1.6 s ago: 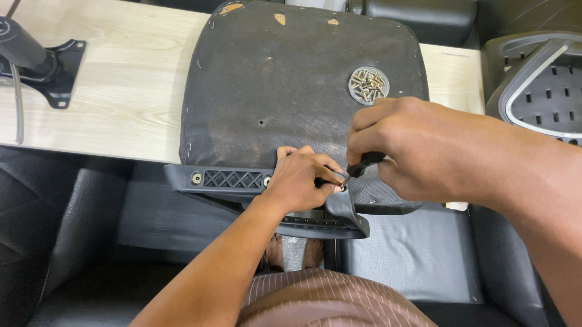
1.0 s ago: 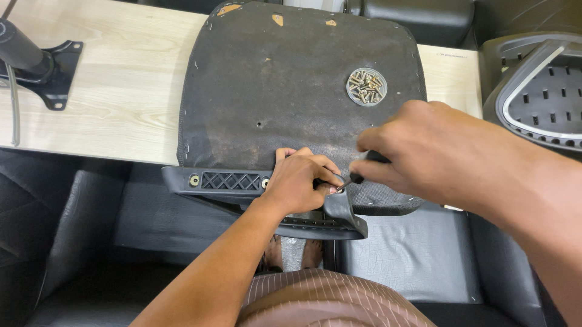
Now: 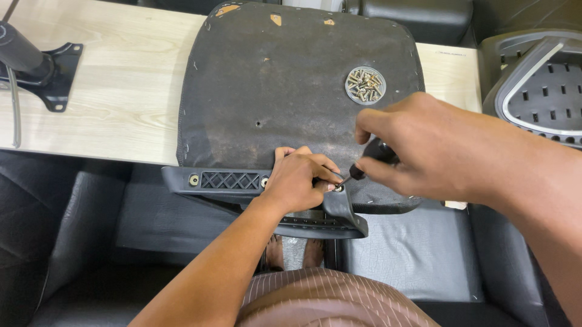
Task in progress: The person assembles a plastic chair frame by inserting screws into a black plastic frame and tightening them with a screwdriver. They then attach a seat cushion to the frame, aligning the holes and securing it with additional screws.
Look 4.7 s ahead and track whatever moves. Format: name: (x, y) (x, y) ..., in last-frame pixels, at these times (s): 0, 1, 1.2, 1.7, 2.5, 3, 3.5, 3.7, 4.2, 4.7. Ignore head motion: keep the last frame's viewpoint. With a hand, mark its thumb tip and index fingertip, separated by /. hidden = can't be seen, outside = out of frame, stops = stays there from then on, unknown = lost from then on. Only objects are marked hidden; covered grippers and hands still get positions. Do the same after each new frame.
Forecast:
right hand: (360, 167)/(366, 137) (376, 170)/(372, 141) (380, 171)/(365, 160) (368, 167)/(391, 160) (368, 193)/(354, 172) (366, 173)/(370, 151) (371, 160)/(386, 141) (373, 174)/(361, 139) (369, 167)/(378, 139) (372, 163)/(392, 145)

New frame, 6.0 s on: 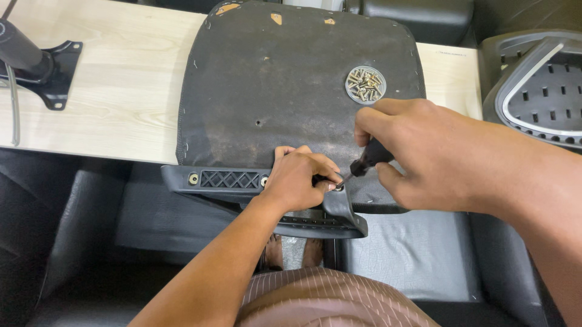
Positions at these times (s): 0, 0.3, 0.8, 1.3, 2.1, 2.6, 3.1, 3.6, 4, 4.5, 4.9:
left hand: (329, 189)/(337, 185) (329, 188)/(336, 185) (328, 188)/(336, 184) (328, 189)/(337, 185) (332, 193)/(339, 187) (333, 194)/(338, 188) (334, 201)/(336, 189) (332, 194)/(333, 188) stops
right hand: (385, 169)/(365, 140) (377, 170)/(368, 145) (369, 172)/(357, 143) (361, 167)/(366, 142) (372, 176)/(394, 160) (396, 181)/(362, 175) (377, 173)/(355, 148) (395, 163)/(365, 144) (386, 166)/(361, 146) (357, 161)/(396, 145) (363, 165)/(380, 147)

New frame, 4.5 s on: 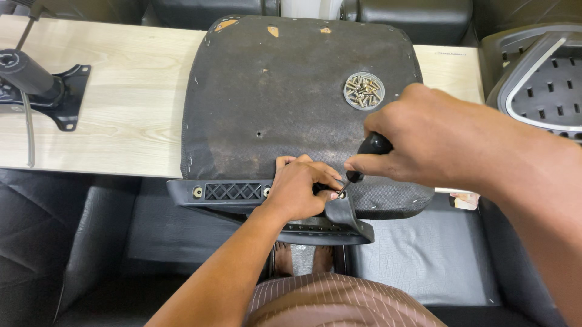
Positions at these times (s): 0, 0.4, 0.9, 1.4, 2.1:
right hand: (359, 167)/(396, 149) (364, 171)/(380, 152) (387, 169)/(360, 160) (362, 166)/(385, 147) (363, 157)/(401, 156)

